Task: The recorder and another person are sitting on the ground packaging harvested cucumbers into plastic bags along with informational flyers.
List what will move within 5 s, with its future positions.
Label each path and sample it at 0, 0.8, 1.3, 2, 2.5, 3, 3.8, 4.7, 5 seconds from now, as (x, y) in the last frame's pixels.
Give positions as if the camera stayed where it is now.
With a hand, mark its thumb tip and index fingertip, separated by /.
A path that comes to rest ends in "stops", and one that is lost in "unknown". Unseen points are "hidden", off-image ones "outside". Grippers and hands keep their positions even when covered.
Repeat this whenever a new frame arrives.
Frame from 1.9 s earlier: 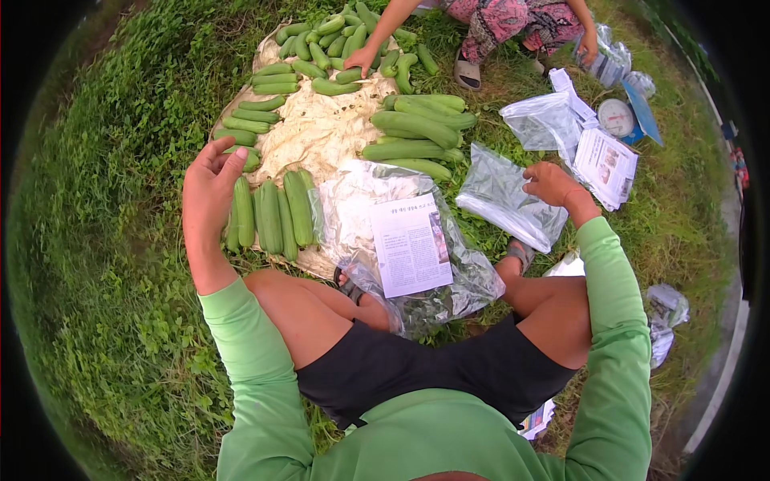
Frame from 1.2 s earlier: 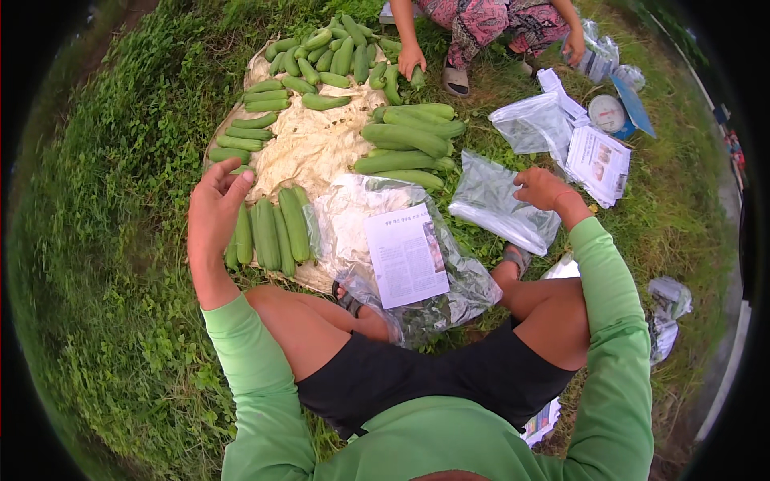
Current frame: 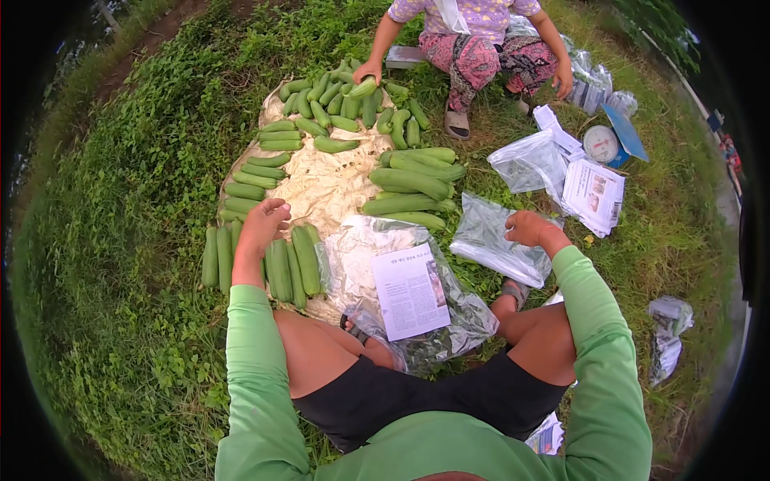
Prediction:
left hand: (289, 206)/(286, 205) (297, 204)/(295, 203) (297, 204)/(294, 203) (299, 204)/(296, 203) (301, 205)/(297, 202) (302, 205)/(298, 203) (305, 201)/(302, 199) (299, 193)/(295, 191) (288, 191)/(285, 189)

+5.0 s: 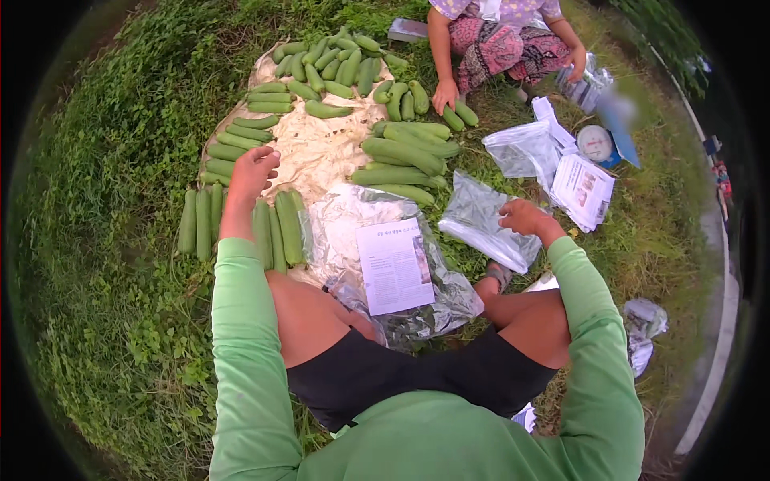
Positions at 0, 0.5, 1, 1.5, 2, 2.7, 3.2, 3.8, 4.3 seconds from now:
green cucumber: (262, 234) (262, 234) (262, 234) (262, 234) (261, 230) (371, 231) (392, 268) (391, 259) (395, 257)
left hand: (278, 154)/(273, 152) (287, 152)/(276, 143) (260, 153)/(250, 143) (256, 216)/(248, 212) (274, 250)/(251, 244) (353, 248)/(355, 228) (381, 283)/(382, 264) (377, 295)/(378, 291) (378, 290)/(379, 287)
right hand: (502, 224)/(504, 215) (447, 153)/(448, 127) (362, 123)/(365, 93) (407, 290)/(406, 271) (410, 313)/(399, 283) (407, 301)/(407, 289) (403, 279)/(399, 259) (407, 269)/(408, 257) (410, 270)/(414, 255)

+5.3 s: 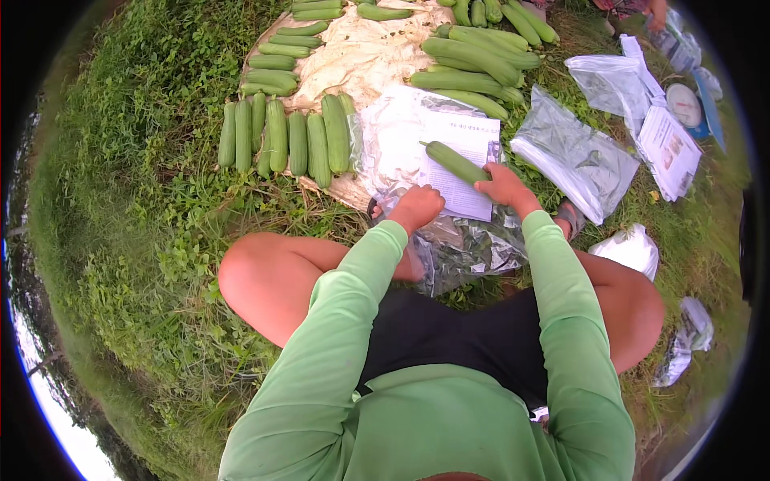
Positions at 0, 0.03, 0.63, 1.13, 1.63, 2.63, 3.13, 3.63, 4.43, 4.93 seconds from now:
green cucumber: (461, 166) (461, 163) (466, 140) (454, 162) (446, 185) (446, 182) (449, 182) (449, 183) (448, 188) (446, 180)
left hand: (431, 207)/(431, 207) (432, 207)/(432, 207) (435, 207)/(435, 208) (435, 209)/(438, 206) (437, 213)/(439, 212) (432, 215)/(434, 213) (434, 215)/(437, 213) (434, 216)/(437, 214) (437, 221)/(436, 216) (423, 199)/(422, 192)
right hand: (477, 188)/(483, 170) (477, 187)/(483, 170) (478, 155)/(470, 156) (473, 181)/(480, 164) (469, 193)/(467, 175) (467, 216)/(464, 207) (463, 215)/(462, 207) (461, 215)/(459, 206) (461, 209)/(459, 209) (461, 193)/(463, 191)

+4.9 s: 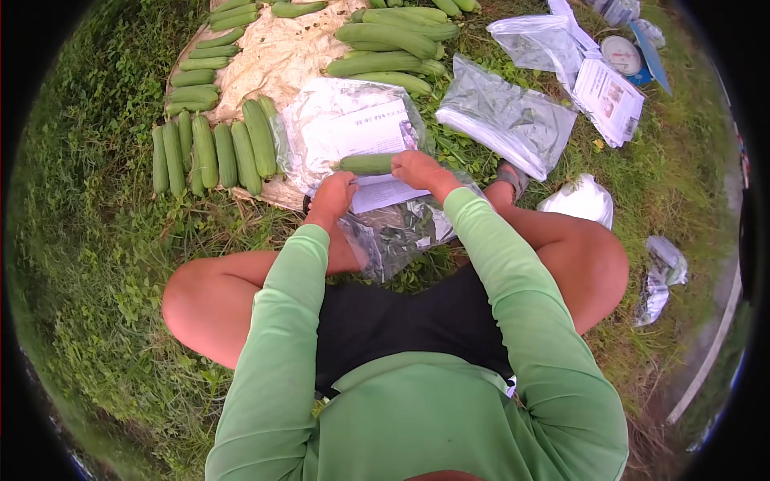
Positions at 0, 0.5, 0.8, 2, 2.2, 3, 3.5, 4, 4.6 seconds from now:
green cucumber: (375, 164) (374, 164) (389, 166) hidden hidden (397, 202) (410, 233) hidden hidden
printed newspaper sheet: (377, 150) (375, 151) (377, 153) (370, 167) (377, 167) (426, 189) (443, 209) (459, 94) (549, 101)
left hand: (355, 188)/(353, 180) (354, 184)/(354, 176) (369, 181)/(370, 155) (363, 170)/(361, 170) (353, 164)/(350, 157) (458, 192)/(467, 165) (468, 225)/(476, 190) (502, 107)/(501, 102) (469, 144)/(475, 113)
right hand: (393, 174)/(395, 172) (391, 181)/(390, 177) (392, 191)/(393, 191) (376, 165)/(374, 159) (383, 168)/(381, 162) (459, 171)/(444, 149) (487, 178)/(481, 166) (498, 160)/(505, 111) (564, 140)/(575, 136)

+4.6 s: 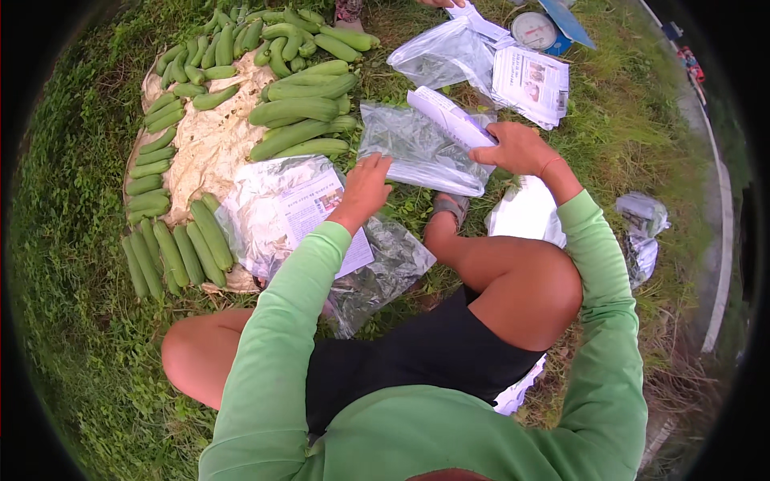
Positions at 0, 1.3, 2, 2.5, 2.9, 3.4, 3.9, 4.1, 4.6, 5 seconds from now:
printed newspaper sheet: (454, 121) (449, 170) (419, 150) (400, 151) stops
clear plastic bag: (421, 150) (427, 131) (453, 144) (447, 146) stops
newspaper stack with blue advert: (519, 387) (519, 387) (519, 387) (519, 387) (519, 387) (519, 387) (519, 387) (542, 374) (532, 386) (525, 378)
left hand: (393, 189)/(391, 156) (405, 160)/(415, 139) (416, 180)/(429, 159) (363, 185)/(364, 157) (268, 190)/(276, 157) (177, 219)/(176, 195) (197, 198)/(196, 181) (201, 212)/(198, 196) (211, 211)/(209, 196) (228, 201)/(223, 184)
right hand: (475, 157)/(491, 146) (456, 191)/(455, 193) (426, 188)/(427, 176) (525, 152)/(533, 134) (553, 163)/(547, 157) (530, 290)/(549, 277) (483, 364)/(509, 368) (484, 363)/(509, 367) (508, 388)/(511, 386) (452, 383)/(455, 379)

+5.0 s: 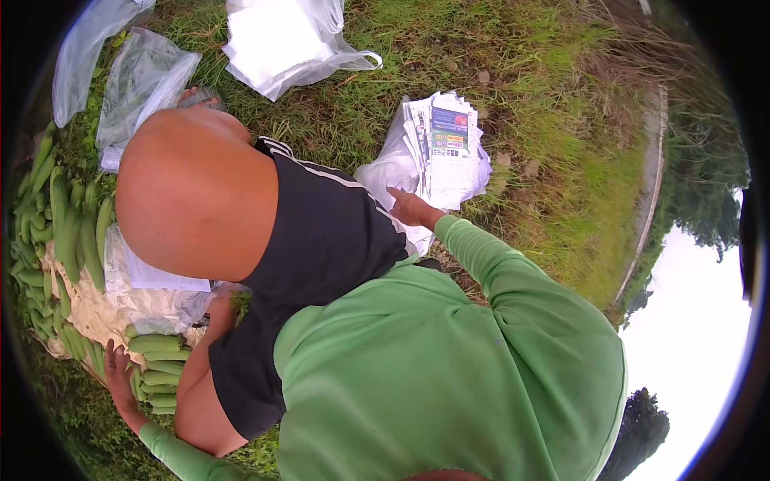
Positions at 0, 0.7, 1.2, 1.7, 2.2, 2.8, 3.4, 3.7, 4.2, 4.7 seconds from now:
white plastic bag of newspapers: (391, 186) (393, 191) (382, 200) (384, 207) (382, 202) (380, 194) (377, 204) (384, 214) (376, 219) (387, 216)
left hand: (120, 349)/(113, 341) (120, 344)/(113, 335) (113, 356)/(109, 348) (113, 358)/(111, 351) (106, 339)/(105, 334) (106, 335)/(105, 330) (107, 341)/(105, 336) (105, 340)/(104, 334) (102, 346)/(100, 339) (107, 336)/(107, 330)
right hand: (390, 209)/(392, 201) (386, 204)/(398, 193) (395, 218)/(395, 222) (389, 254)/(395, 243) (363, 239)/(363, 243) (366, 224)/(360, 211) (404, 252)/(393, 231) (426, 248)/(424, 245) (400, 229)/(407, 232) (413, 238)/(416, 240)

